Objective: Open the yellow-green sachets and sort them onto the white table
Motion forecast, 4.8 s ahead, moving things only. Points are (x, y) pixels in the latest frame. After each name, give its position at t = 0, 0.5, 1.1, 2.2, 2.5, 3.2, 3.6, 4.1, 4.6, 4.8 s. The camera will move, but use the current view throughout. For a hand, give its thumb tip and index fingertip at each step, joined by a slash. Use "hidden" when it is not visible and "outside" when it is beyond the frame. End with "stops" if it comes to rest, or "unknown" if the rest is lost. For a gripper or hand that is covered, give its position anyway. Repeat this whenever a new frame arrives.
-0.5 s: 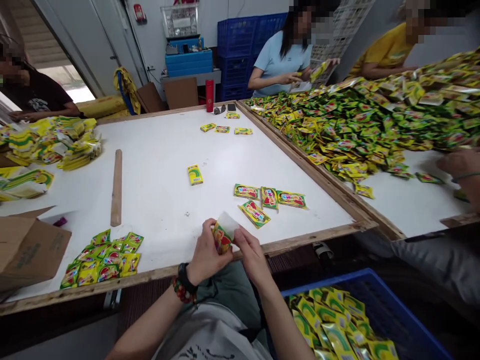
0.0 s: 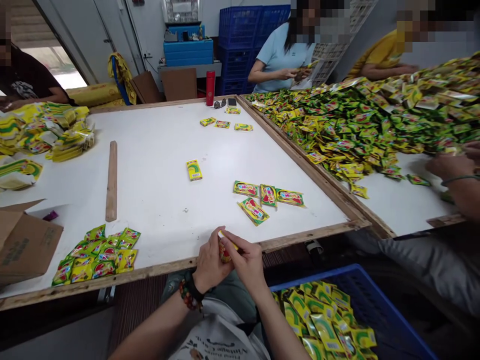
yellow-green sachet box: (253, 210) (253, 210) (249, 207) (227, 255) (225, 251) hidden hidden hidden hidden hidden
yellow-green sachet box: hidden hidden (311, 197) (311, 197) (311, 197) (311, 197) (288, 206) (225, 248) stops
left hand: (233, 255)/(222, 229) (230, 254)/(226, 234) (228, 243)/(227, 233) (235, 261)/(225, 238) (235, 258)/(225, 238) (239, 262)/(234, 245) (229, 244)/(229, 231) (237, 257)/(228, 238) (240, 259)/(230, 237) (237, 256)/(230, 243)
right hand: (225, 240)/(220, 229) (222, 248)/(215, 232) (250, 219)/(255, 197) (232, 252)/(223, 237) (225, 244)/(219, 233) (297, 250)/(304, 240) (272, 212)/(293, 195) (234, 241)/(223, 232) (230, 243)/(223, 232) (224, 250)/(216, 233)

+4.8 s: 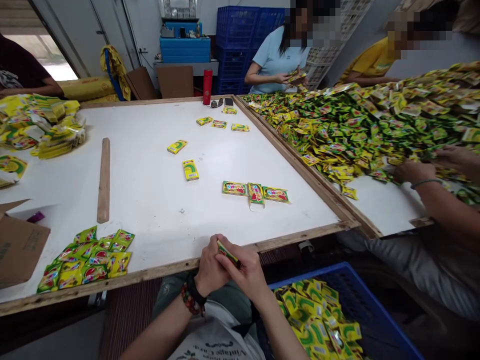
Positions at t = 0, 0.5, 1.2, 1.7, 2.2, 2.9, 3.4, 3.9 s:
yellow-green sachet box: (275, 194) (275, 194) (237, 241) (224, 257) (226, 254) (226, 252) hidden hidden
yellow-green sachet box: hidden hidden hidden hidden hidden (290, 199) (290, 199) (253, 256)
left hand: (233, 257)/(226, 244) (236, 255)/(237, 249) (246, 251)/(234, 225) (230, 256)/(221, 237) (233, 258)/(223, 235) (230, 258)/(224, 237) (230, 254)/(233, 246) (249, 255)/(251, 230)
right hand: (220, 252)/(213, 235) (293, 229)/(290, 209) (250, 252)/(247, 222) (225, 246)/(221, 228) (224, 242)/(219, 231) (218, 255)/(212, 232) (279, 215)/(291, 199) (250, 248)/(250, 256)

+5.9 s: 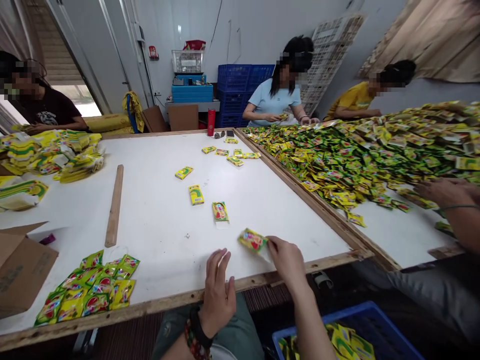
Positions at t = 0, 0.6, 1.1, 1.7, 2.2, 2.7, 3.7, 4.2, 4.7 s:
yellow-green sachet box: (253, 240) (232, 275) (232, 272) hidden hidden hidden hidden hidden hidden
yellow-green sachet box: (220, 211) (220, 211) (220, 211) (220, 211) (214, 227) (238, 282) (240, 280) (244, 292) hidden
left hand: (232, 276)/(234, 255) (239, 278)/(230, 263) (240, 279)/(234, 261) (238, 281)/(233, 260) (215, 262)/(216, 242) (240, 286)/(232, 256) (246, 293)/(236, 261) (249, 297)/(247, 265) (214, 201)/(206, 188)
right hand: (268, 241)/(262, 241) (239, 267)/(233, 252) (232, 264)/(227, 252) (282, 289)/(281, 285) (227, 223)/(223, 226) (239, 263)/(234, 247) (236, 269)/(232, 256) (258, 290)/(247, 272) unknown

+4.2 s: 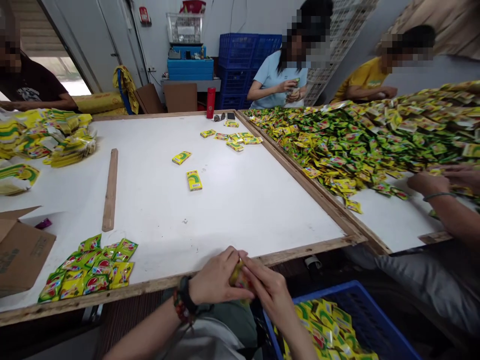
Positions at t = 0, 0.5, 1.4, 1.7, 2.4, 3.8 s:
yellow-green sachet box: (194, 181) (203, 179) (221, 266) (225, 264) (217, 255) hidden
yellow-green sachet box: hidden hidden hidden (253, 222) (253, 222) (227, 262)
left hand: (244, 279)/(244, 250) (212, 187)/(204, 174) (228, 270)/(219, 254) (231, 271)/(222, 248) (230, 265)/(221, 255) (234, 264)/(220, 237)

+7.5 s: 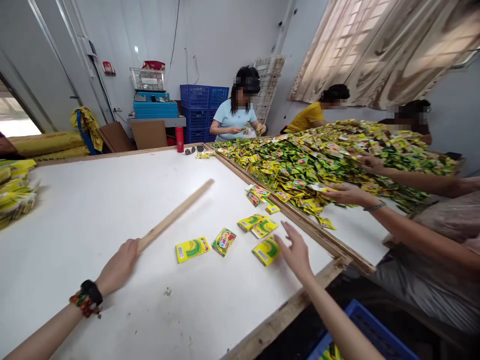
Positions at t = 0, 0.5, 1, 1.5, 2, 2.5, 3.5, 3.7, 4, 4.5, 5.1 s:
flat wooden stick: (169, 220) (107, 246) (115, 245) (100, 271) stops
yellow-green sachet box: (251, 222) (251, 222) (204, 284) outside outside outside outside outside outside outside outside
yellow-green sachet box: (264, 228) (264, 228) (228, 306) outside stops
yellow-green sachet box: hidden hidden (201, 257) (203, 330) outside outside hidden hidden hidden hidden hidden
yellow-green sachet box: (253, 198) (234, 219) (209, 247) (194, 277) stops
yellow-green sachet box: (271, 208) (254, 229) (234, 251) (237, 284) stops
left hand: (141, 251)/(143, 247) (78, 295)/(77, 297) (96, 296)/(87, 286) (217, 338)/(194, 302) (234, 356)/(215, 332) (235, 355)/(212, 319) (197, 349)/(187, 308) (220, 359)/(189, 328) outside outside/(225, 341) outside/(221, 338)

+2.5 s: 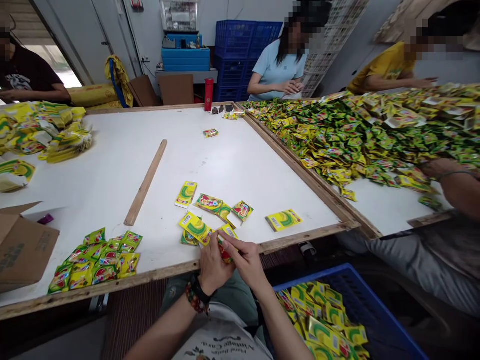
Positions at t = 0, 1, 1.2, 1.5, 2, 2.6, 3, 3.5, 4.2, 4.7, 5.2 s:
yellow-green sachet box: (188, 238) (188, 238) (188, 238) (188, 238) (188, 238) (188, 238) (196, 226) (184, 215) (223, 258) (221, 249) hidden
yellow-green sachet box: (196, 227) (203, 234) (215, 248) (227, 262) (227, 257) (228, 262) hidden hidden hidden hidden hidden
yellow-green sachet box: (227, 232) (227, 232) (227, 232) (227, 232) (227, 232) (227, 232) (227, 232) (205, 238) (208, 233) stops
left hand: (233, 253)/(220, 232) (208, 240)/(203, 217) (222, 249)/(204, 228) (227, 259)/(222, 248) (235, 260)/(227, 241) (232, 260)/(224, 241) (206, 232)/(192, 221) (188, 227)/(180, 211) (232, 259)/(218, 241) (232, 258)/(221, 236) (205, 245)/(204, 230)
right hand: (223, 244)/(217, 232) (214, 227)/(203, 223) (218, 236)/(212, 239) (226, 253)/(218, 232) (220, 260)/(216, 243) (219, 257)/(213, 239) (286, 270)/(285, 258) (208, 245)/(203, 232) (224, 251)/(218, 236) (222, 249)/(216, 236) (275, 264)/(271, 253)

